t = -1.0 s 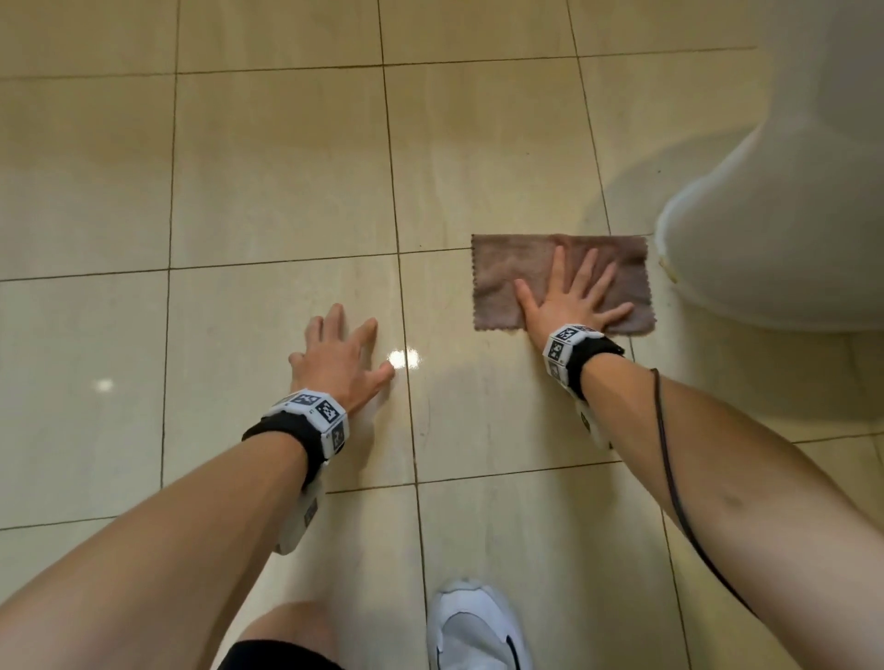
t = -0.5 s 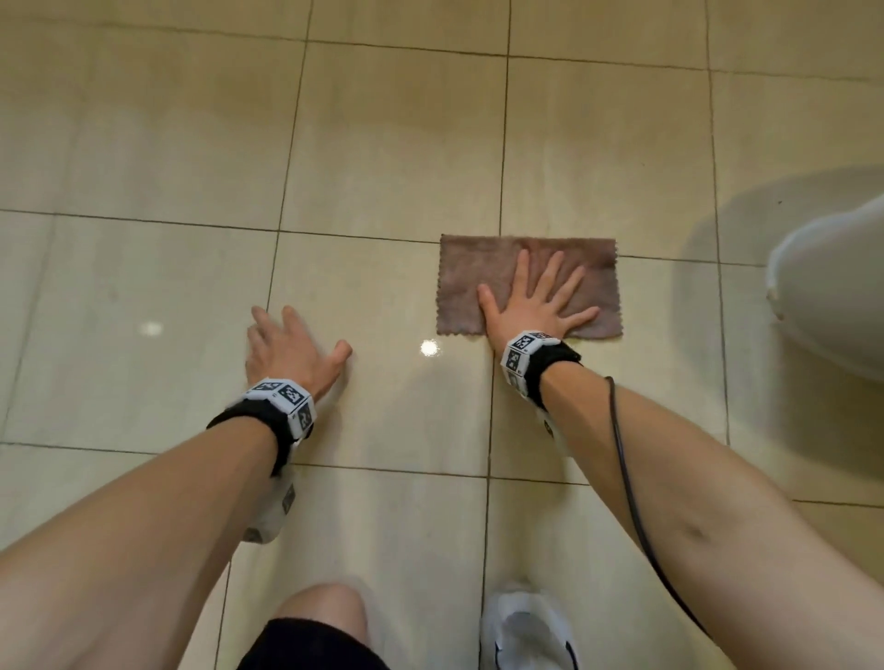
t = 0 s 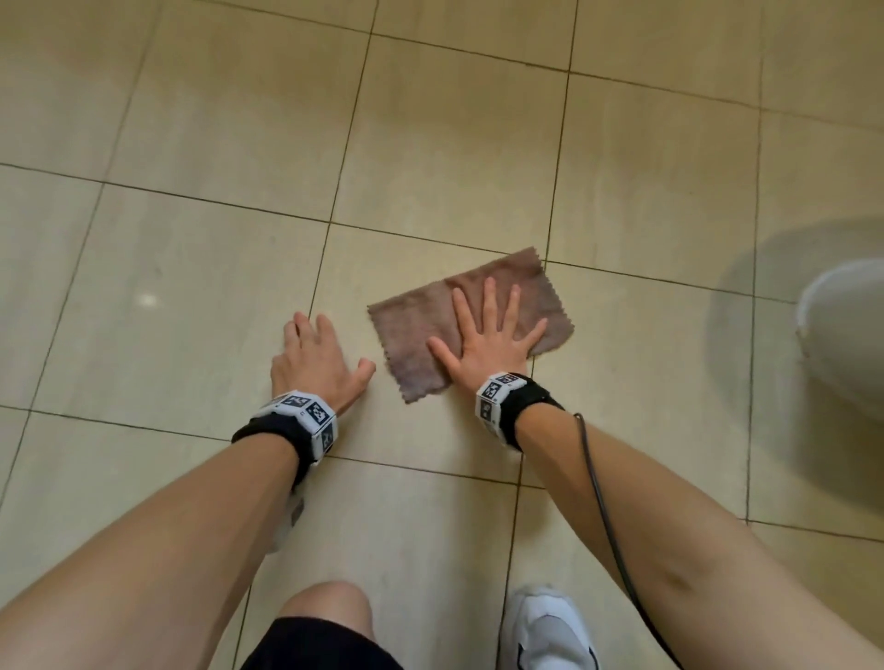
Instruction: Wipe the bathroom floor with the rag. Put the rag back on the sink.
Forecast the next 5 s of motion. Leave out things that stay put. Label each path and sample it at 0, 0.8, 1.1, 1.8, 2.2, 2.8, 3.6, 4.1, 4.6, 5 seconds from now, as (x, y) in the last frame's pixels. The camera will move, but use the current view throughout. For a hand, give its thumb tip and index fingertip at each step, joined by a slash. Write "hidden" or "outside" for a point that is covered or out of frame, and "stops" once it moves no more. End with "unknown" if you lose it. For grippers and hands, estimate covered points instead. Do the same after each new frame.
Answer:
brown rag: (471, 323) (393, 258) (363, 296) (537, 382) (590, 450) (588, 474) hidden hidden hidden hidden
left hand: (367, 355)/(321, 317) (319, 384)/(280, 297) (316, 391)/(281, 297) (442, 417)/(433, 324) (521, 458)/(507, 364) (557, 485)/(524, 381) unknown
right hand: (432, 336)/(460, 292) (340, 274)/(365, 229) (318, 320)/(336, 272) (494, 385)/(525, 344) (557, 459)/(609, 406) (607, 477)/(594, 461) unknown

